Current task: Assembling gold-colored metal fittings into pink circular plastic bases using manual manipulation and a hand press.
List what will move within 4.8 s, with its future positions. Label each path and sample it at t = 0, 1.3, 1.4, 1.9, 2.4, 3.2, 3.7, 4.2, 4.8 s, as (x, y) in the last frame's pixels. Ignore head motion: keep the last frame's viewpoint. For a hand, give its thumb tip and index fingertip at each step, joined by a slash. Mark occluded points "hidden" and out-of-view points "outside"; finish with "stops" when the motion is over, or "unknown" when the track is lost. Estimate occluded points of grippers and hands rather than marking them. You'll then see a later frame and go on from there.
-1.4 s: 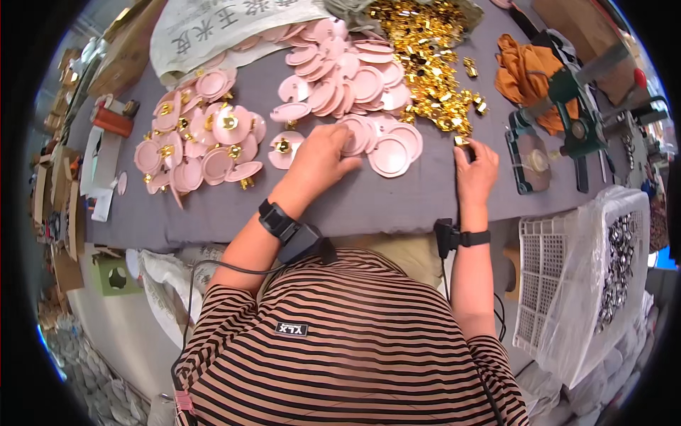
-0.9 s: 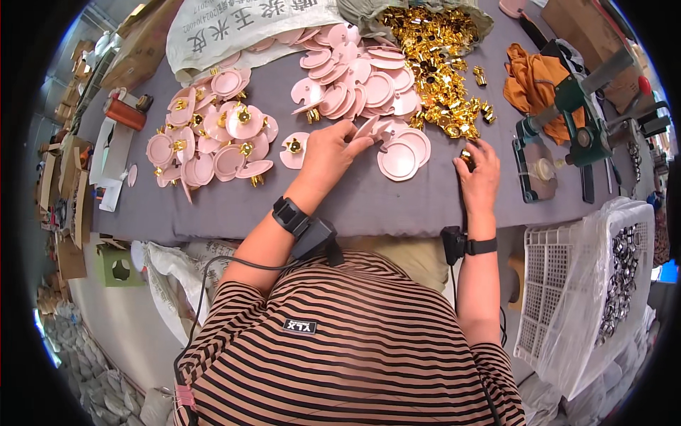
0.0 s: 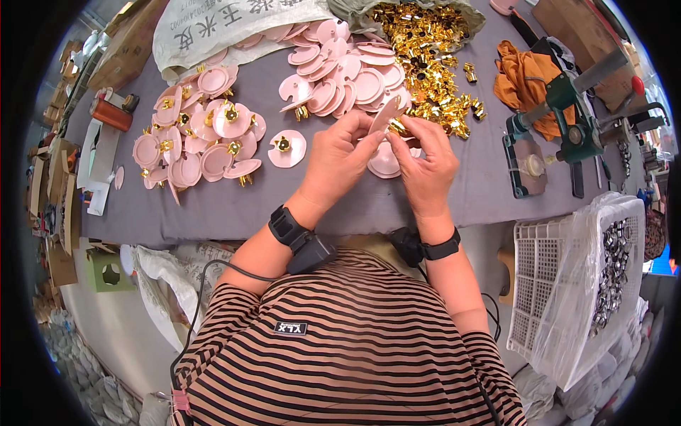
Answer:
pink round plastic base: (384, 115) (191, 59) (159, 70) hidden hidden hidden hidden hidden hidden
gold metal fitting: (397, 127) (202, 68) (169, 76) hidden hidden hidden hidden hidden hidden
pink round plastic base: hidden hidden hidden hidden (363, 152) (372, 136) (382, 141) (238, 89) (248, 100)
gold metal fitting: hidden hidden hidden (450, 139) (446, 139) (386, 150) (388, 150) hidden hidden
pink round plastic base: hidden hidden hidden hidden (344, 111) (334, 117) (334, 117) (334, 117) (338, 124)
left hand: (382, 135)/(380, 129) (189, 64)/(191, 66) (152, 77)/(157, 79) (287, 76)/(291, 64) (346, 127)/(348, 111) (376, 143)/(380, 128) (381, 157)/(392, 124) (253, 86)/(255, 84) (346, 133)/(335, 102)
right hand: (394, 135)/(406, 117) (449, 159)/(448, 148) (452, 158)/(451, 147) (452, 148)/(459, 129) (443, 146)/(452, 132) (388, 159)/(396, 140) (387, 156)/(393, 143) (427, 137)/(426, 117) (442, 133)/(452, 127)

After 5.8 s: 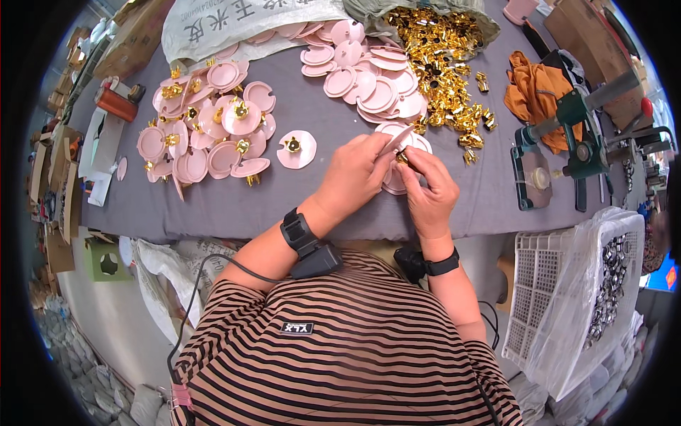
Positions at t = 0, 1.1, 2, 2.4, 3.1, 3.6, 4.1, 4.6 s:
pink round plastic base: (397, 141) (229, 73) hidden hidden hidden hidden hidden hidden
pink round plastic base: hidden (375, 176) (372, 153) (392, 156) (214, 74) (295, 99) stops
gold metal fitting: hidden (471, 161) (401, 167) (395, 168) hidden hidden (293, 94) (293, 94)
pink round plastic base: hidden hidden hidden hidden (377, 165) (373, 158) (392, 146) (398, 151)
gold metal fitting: hidden hidden hidden hidden (467, 142) (465, 149) (405, 156) (407, 162)
left hand: (393, 152)/(395, 138) (233, 77)/(237, 64) (376, 158)/(379, 150) (385, 176)/(394, 156) (222, 80)/(221, 62) (371, 169)/(377, 149) (395, 157)/(399, 148) (400, 170)/(397, 163)
right hand: (402, 166)/(409, 154) (469, 165)/(477, 148) (404, 176)/(412, 158) (402, 176)/(406, 157) (474, 154)/(479, 134) (471, 156)/(477, 156) (411, 170)/(416, 153) (409, 172)/(416, 161)

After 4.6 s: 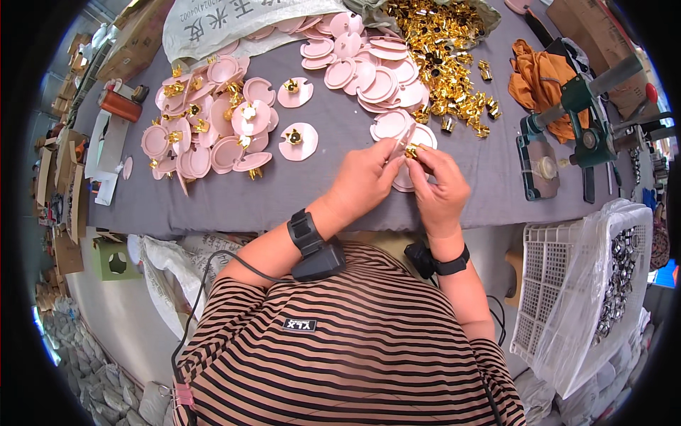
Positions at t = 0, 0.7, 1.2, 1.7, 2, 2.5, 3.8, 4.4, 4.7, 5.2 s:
pink round plastic base: (390, 125) (390, 125) (395, 125) (414, 122) (409, 130) (412, 133) (302, 100) stops
gold metal fitting: hidden (452, 133) (457, 130) (421, 138) (419, 143) (417, 148) (298, 94) stops
pink round plastic base: (404, 176) (404, 176) (404, 176) (404, 176) (404, 176) (404, 176) (411, 149) (412, 155) (405, 157) (261, 73)
gold metal fitting: hidden hidden hidden hidden hidden hidden (435, 167) (416, 171) (407, 171) (277, 86)
left hand: (403, 160)/(400, 153) (297, 99)/(298, 94) (388, 144)/(391, 126) (410, 134)/(413, 130) (406, 140)/(404, 133) (408, 151)/(408, 141) (404, 165)/(409, 154) (408, 167)/(414, 159) (395, 171)/(408, 156) (266, 67)/(270, 60)
right hand: (413, 162)/(419, 151) (453, 143)/(456, 127) (455, 139)/(462, 137) (420, 149)/(430, 130) (419, 153)/(428, 136) (419, 153)/(425, 137) (443, 169)/(446, 157) (426, 174)/(424, 165) (413, 171)/(413, 161) (474, 124)/(481, 113)

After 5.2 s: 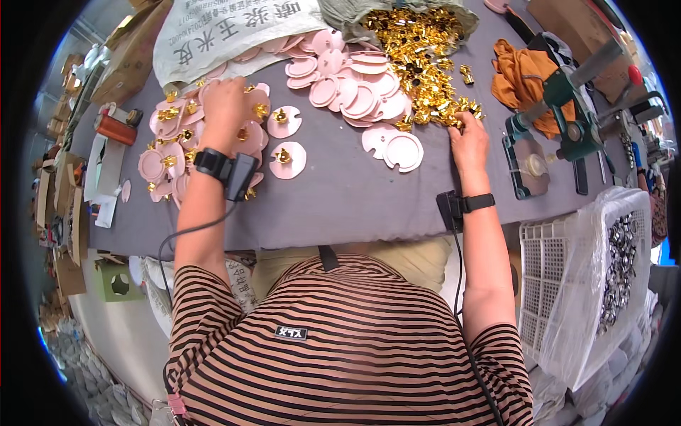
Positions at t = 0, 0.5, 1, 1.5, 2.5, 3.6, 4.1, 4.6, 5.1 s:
pink round plastic base: (403, 151) (407, 149) (396, 149) (359, 148) hidden hidden hidden hidden hidden
gold metal fitting: (458, 122) (462, 154) (404, 165) (369, 165) hidden hidden hidden hidden hidden
pink round plastic base: (379, 140) (379, 140) (379, 140) (379, 140) (387, 145) (407, 146) (302, 102) hidden hidden
gold metal fitting: hidden hidden hidden hidden (422, 149) (415, 157) (318, 119) hidden hidden
pink round plastic base: hidden hidden hidden hidden hidden hidden hidden (320, 95) (355, 106)
gold metal fitting: hidden hidden hidden hidden hidden hidden (420, 152) (428, 164) (433, 166)
left hand: (247, 92)/(251, 84) (407, 164)/(411, 141) (395, 164)/(402, 150) (354, 151)/(363, 134) (388, 153)/(378, 123) (396, 163)/(393, 158) (306, 115)/(304, 99) (325, 111)/(325, 97) (360, 108)/(356, 104)
right hand: (454, 126)/(460, 115) (464, 156)/(468, 147) (414, 166)/(412, 157) (384, 171)/(384, 158) (426, 156)/(435, 141) (411, 165)/(417, 161) (416, 159)/(426, 150) (435, 165)/(433, 156) (439, 167)/(441, 159)

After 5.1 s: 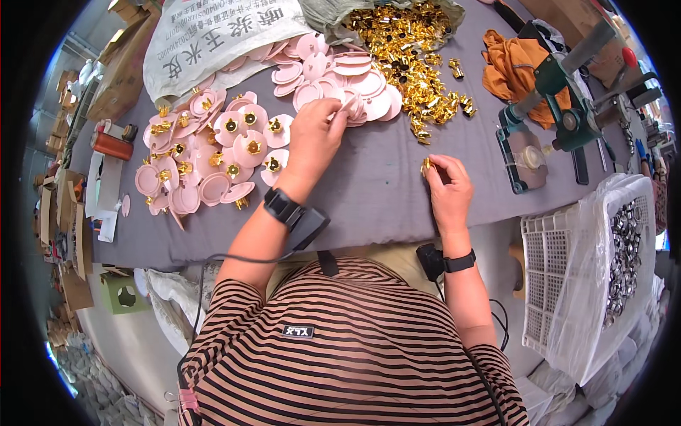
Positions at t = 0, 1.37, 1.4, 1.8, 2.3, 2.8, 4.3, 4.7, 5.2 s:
pink round plastic base: hidden (343, 127) (343, 127) (348, 129) (385, 150) (282, 123) hidden hidden hidden
gold metal fitting: hidden (422, 132) (421, 131) (421, 150) (393, 158) (295, 137) hidden hidden hidden
pink round plastic base: hidden hidden hidden hidden hidden hidden (382, 143) (352, 149) (363, 152)
gold metal fitting: hidden hidden hidden hidden hidden hidden (389, 154) (357, 159) (376, 162)
left hand: (349, 110)/(344, 106) (265, 116)/(258, 103) (291, 122)/(288, 108) (356, 135)/(344, 117) (383, 165)/(385, 152) (283, 137)/(280, 120) (376, 164)/(381, 149) (346, 169)/(350, 154) (360, 175)/(364, 158)
right hand: (433, 167)/(435, 158) (427, 144)/(432, 128) (427, 144)/(432, 129) (425, 155)/(430, 148) (399, 163)/(401, 155) (407, 141)/(416, 124) (390, 158)/(395, 144) (364, 157)/(363, 156) (375, 169)/(380, 153)

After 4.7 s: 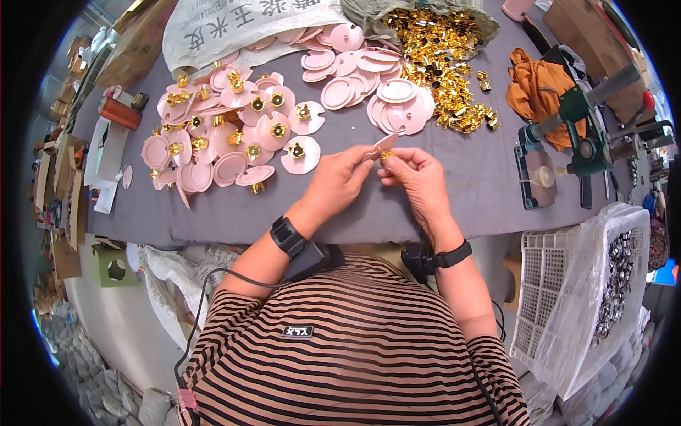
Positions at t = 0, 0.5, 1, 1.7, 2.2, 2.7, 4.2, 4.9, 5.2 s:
pink round plastic base: (382, 146) (394, 150) (216, 90) hidden hidden hidden hidden hidden hidden
gold metal fitting: (385, 157) (403, 162) hidden hidden hidden hidden hidden hidden hidden
pink round plastic base: hidden hidden hidden (386, 112) (407, 131) (388, 145) hidden (336, 92) hidden
gold metal fitting: hidden hidden (443, 119) (412, 138) (413, 144) (394, 157) hidden (344, 98) hidden
pink round plastic base: hidden hidden hidden hidden hidden hidden (384, 96) (397, 137) (339, 101)
gold metal fitting: hidden hidden hidden hidden hidden hidden (423, 130) (397, 150) (340, 116)
left hand: (374, 165)/(379, 150) (389, 172)/(394, 156) (242, 99)/(235, 84) (383, 116)/(388, 112) (401, 148)/(407, 135) (380, 161)/(388, 145) (381, 103)/(379, 99) (388, 149)/(389, 142) (341, 102)/(342, 98)
right hand: (393, 156)/(391, 154) (401, 169)/(408, 154) (446, 129)/(450, 109) (417, 141)/(417, 129) (417, 147)/(418, 136) (399, 157)/(397, 151) (425, 138)/(435, 123) (405, 157)/(407, 143) (427, 163)/(431, 149)

